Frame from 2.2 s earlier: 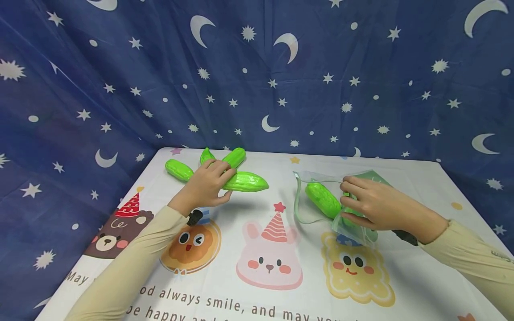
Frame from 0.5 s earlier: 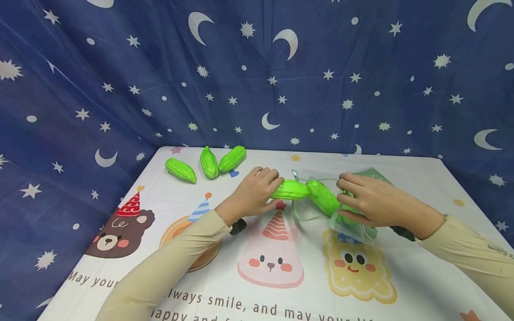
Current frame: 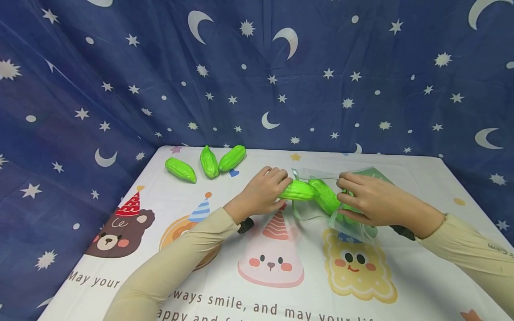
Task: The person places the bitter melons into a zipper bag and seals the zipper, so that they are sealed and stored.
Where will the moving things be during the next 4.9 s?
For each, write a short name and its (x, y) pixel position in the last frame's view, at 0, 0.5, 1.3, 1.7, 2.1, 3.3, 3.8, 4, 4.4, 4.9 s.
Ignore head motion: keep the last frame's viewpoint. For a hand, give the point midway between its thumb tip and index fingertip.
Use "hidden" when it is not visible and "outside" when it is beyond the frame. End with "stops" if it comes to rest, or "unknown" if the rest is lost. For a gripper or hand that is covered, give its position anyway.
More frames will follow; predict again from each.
green bitter melon: (297, 191) (306, 193) (312, 199) (310, 198) (317, 201) (321, 204) stops
left hand: (287, 189) (294, 191) (299, 193) (294, 194) (299, 194) (289, 186) (262, 169) (240, 163) (207, 159) (184, 155)

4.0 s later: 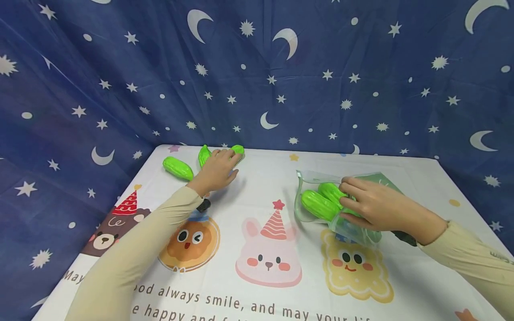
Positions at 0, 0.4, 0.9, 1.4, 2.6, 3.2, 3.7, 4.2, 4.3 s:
left hand: (239, 163) (205, 159) (183, 155) (167, 156) (170, 165) stops

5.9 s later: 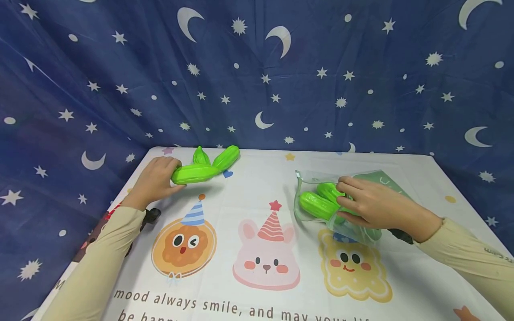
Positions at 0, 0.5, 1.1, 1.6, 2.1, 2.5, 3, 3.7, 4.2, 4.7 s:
green bitter melon: (316, 205) (316, 205) (316, 205) (316, 205) (316, 205) (316, 205) (316, 205) (322, 205) (326, 208) (335, 217)
green bitter melon: (195, 174) (210, 175) (229, 175) (245, 180) (262, 187) (270, 191) (276, 193) (284, 193) (291, 196) (300, 204)
left hand: (181, 176) (197, 177) (216, 177) (232, 181) (248, 186) (257, 188) (263, 190) (272, 190) (279, 192) (290, 199)

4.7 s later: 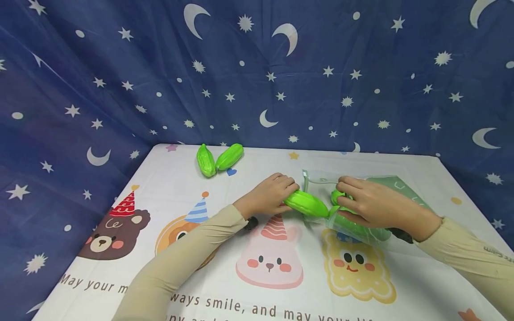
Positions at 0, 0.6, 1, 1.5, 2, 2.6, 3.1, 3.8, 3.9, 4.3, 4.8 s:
green bitter melon: (341, 217) (348, 223) (351, 226) (351, 226) (351, 226) (344, 218) (338, 212) stops
green bitter melon: (306, 203) (316, 204) (317, 202) (324, 200) (325, 200) (320, 205) (310, 204) stops
green bitter melon: (337, 196) (339, 196) (339, 196) (339, 196) (339, 196) (336, 194) (325, 192) stops
clear zipper bag with green label: (359, 202) (360, 202) (362, 202) (362, 203) (361, 203) (354, 200) (345, 191) stops
left hand: (295, 198) (303, 198) (299, 196) (306, 190) (309, 175) (297, 172) (284, 177) (280, 174) (275, 173) (254, 171) (225, 166)

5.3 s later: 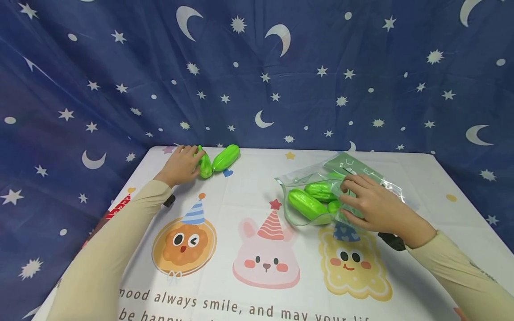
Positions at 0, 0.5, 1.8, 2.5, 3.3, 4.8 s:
green bitter melon: (205, 164) (205, 165) (203, 162) (203, 163) (192, 158) (233, 191)
left hand: (201, 159) (203, 160) (195, 164) (193, 166) (182, 162) (226, 191)

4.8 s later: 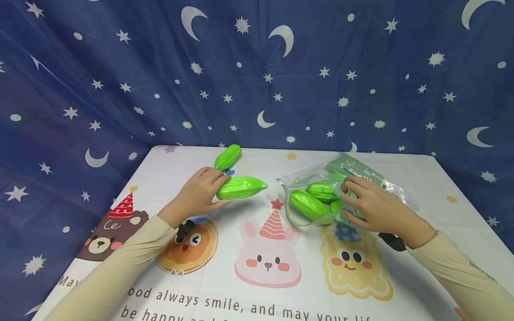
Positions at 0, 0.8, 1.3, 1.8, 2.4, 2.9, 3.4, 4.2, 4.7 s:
green bitter melon: (309, 205) (309, 205) (313, 200) (322, 197) (325, 194) stops
green bitter melon: (240, 187) (272, 206) (286, 205) (298, 204) (312, 206) (311, 202) (316, 203) stops
left hand: (229, 190) (262, 206) (275, 206) (288, 204) (301, 203) (291, 198) (293, 196) (269, 187) (240, 166)

